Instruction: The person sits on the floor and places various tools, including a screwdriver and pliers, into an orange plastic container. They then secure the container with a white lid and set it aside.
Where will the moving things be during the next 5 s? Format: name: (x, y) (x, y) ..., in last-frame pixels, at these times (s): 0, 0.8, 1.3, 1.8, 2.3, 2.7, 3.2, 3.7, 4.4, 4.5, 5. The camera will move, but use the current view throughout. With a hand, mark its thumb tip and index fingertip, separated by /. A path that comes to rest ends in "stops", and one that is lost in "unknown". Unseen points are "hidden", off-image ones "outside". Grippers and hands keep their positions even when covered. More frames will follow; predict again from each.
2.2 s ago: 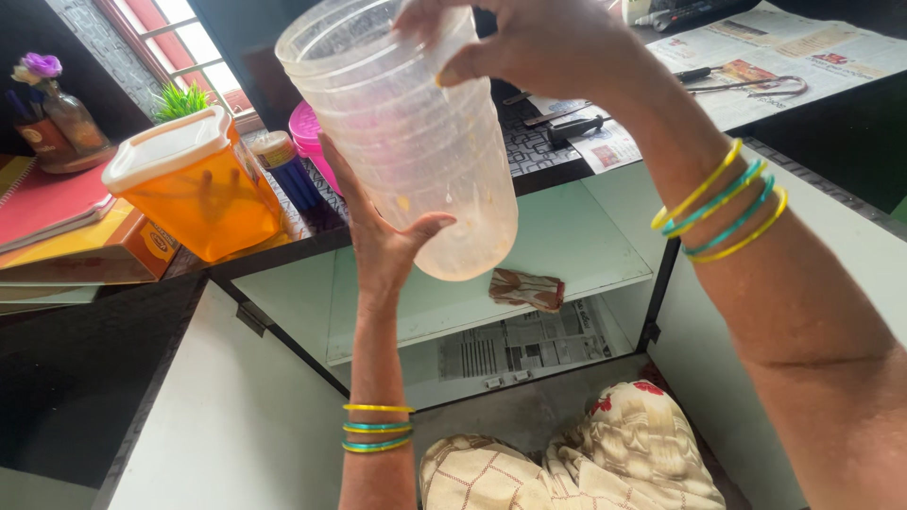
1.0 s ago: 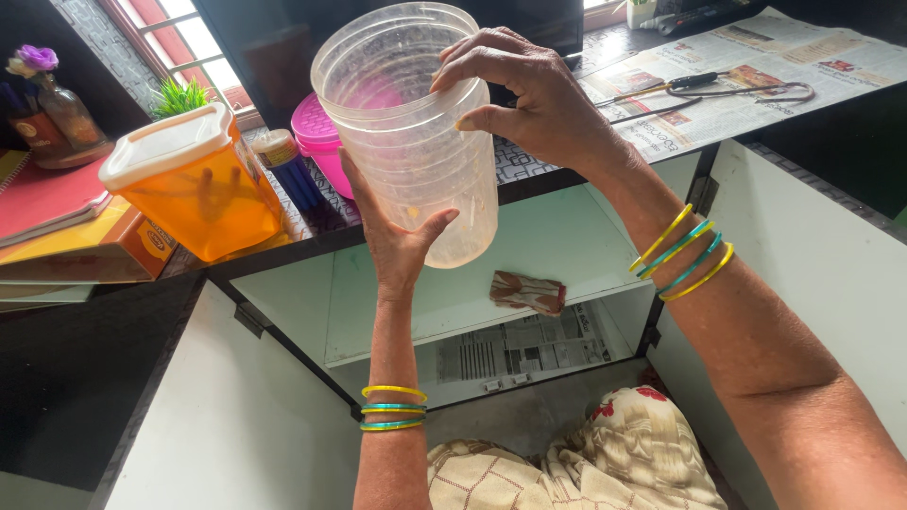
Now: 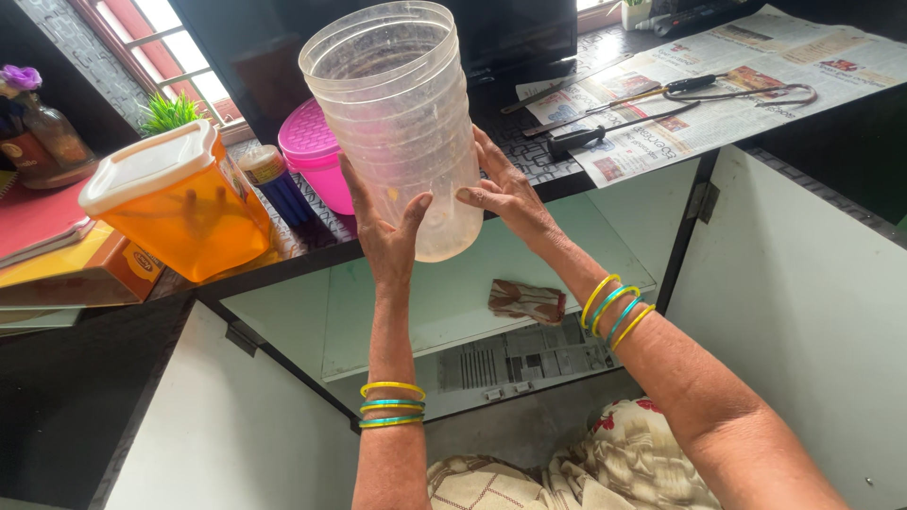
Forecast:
stack of clear plastic containers: (401, 133) (411, 98) (418, 90) (433, 99) stops
long black-handled screwdriver: (611, 129) (611, 129) (611, 129) (601, 132) (599, 114) (558, 173) (516, 269) (510, 292) (529, 311) (539, 323) (565, 371)
beige, brown and red cloth: (526, 302) (526, 302) (526, 302) (526, 302) (526, 302) (526, 302) (526, 302) (513, 297) (548, 283) (552, 293) (577, 302)
left hand: (436, 198)/(341, 154) (445, 189)/(383, 160) (453, 184)/(391, 152) (480, 206)/(441, 175) (497, 220)/(473, 192) (533, 244)/(506, 209) (496, 307)/(496, 287) (487, 334)/(489, 316) (506, 342)/(506, 321) (507, 352)/(514, 327) (519, 385)/(530, 350)
right hand: (457, 195)/(473, 124) (467, 179)/(480, 117) (540, 146)/(537, 118) (581, 153)/(572, 136) (562, 137)/(560, 111) (548, 160)/(551, 130) (540, 293)/(527, 268) (533, 332)/(517, 315) (568, 293)/(566, 276) (581, 297)/(573, 279) (615, 325)/(603, 291)

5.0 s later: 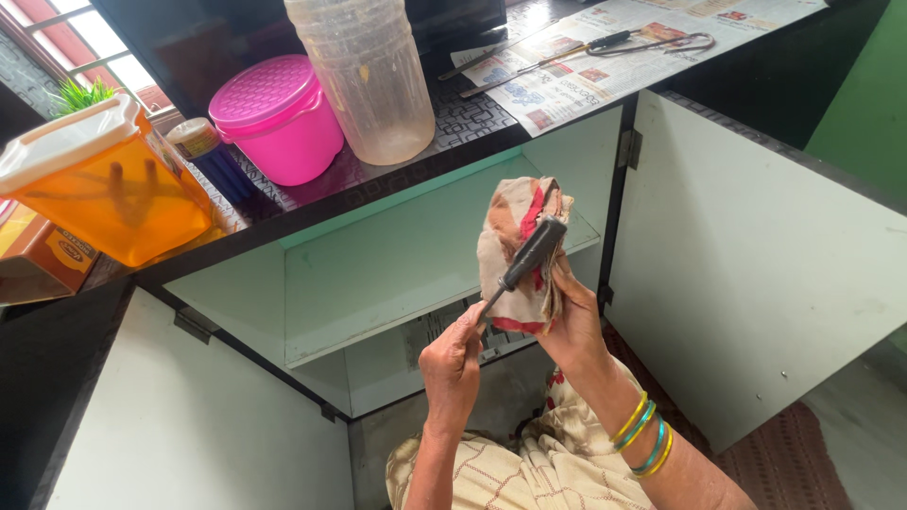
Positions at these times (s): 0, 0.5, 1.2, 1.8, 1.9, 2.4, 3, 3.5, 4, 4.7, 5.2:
long black-handled screwdriver: (497, 295) (509, 326) (520, 337) (530, 347) (528, 343) (521, 338) (525, 330) (486, 310) (474, 302) (457, 340) (445, 343)
beige, brown and red cloth: (522, 252) (539, 277) (568, 315) (560, 294) (561, 296) (584, 301) (530, 329) (482, 352) (492, 331) (477, 358) (496, 351)
left hand: (473, 338)/(479, 300) (475, 363)/(485, 332) (490, 377)/(496, 343) (501, 383)/(512, 346) (498, 381)/(508, 344) (505, 371)/(516, 352) (504, 369)/(511, 368) (470, 342)/(473, 326) (452, 330)/(446, 306) (423, 348)/(422, 336) (417, 352)/(415, 341)
right hand: (556, 267)/(545, 238) (568, 291)/(568, 257) (598, 304)/(554, 288) (605, 302)/(588, 286) (609, 295)/(589, 282) (616, 278)/(595, 267) (564, 315)/(544, 301) (488, 327)/(475, 287) (493, 304)/(467, 280) (472, 347)/(451, 324) (493, 340)/(471, 316)

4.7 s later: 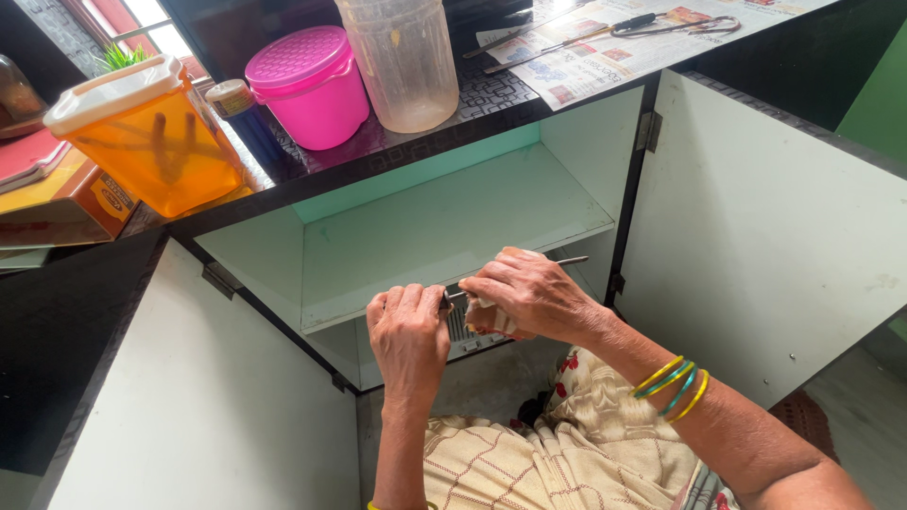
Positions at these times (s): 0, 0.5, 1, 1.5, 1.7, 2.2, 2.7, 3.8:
long black-handled screwdriver: (475, 290) (463, 294) (459, 293) (454, 292) (453, 293) (450, 292) (448, 294) (464, 274)
beige, brown and red cloth: (492, 313) (510, 309) (514, 306) (523, 300) (529, 300) (536, 295) (539, 293) (579, 253)
left hand: (441, 303)/(440, 291) (434, 307)/(433, 296) (433, 306)/(430, 294) (431, 304)/(428, 294) (429, 304)/(426, 294) (422, 307)/(418, 295) (417, 311)/(412, 297) (434, 306)/(417, 293)
right hand: (486, 305)/(468, 281) (506, 301)/(487, 276) (511, 299)/(492, 273) (518, 296)/(499, 267) (528, 293)/(508, 264) (536, 288)/(515, 260) (538, 283)/(519, 258) (593, 235)/(582, 217)

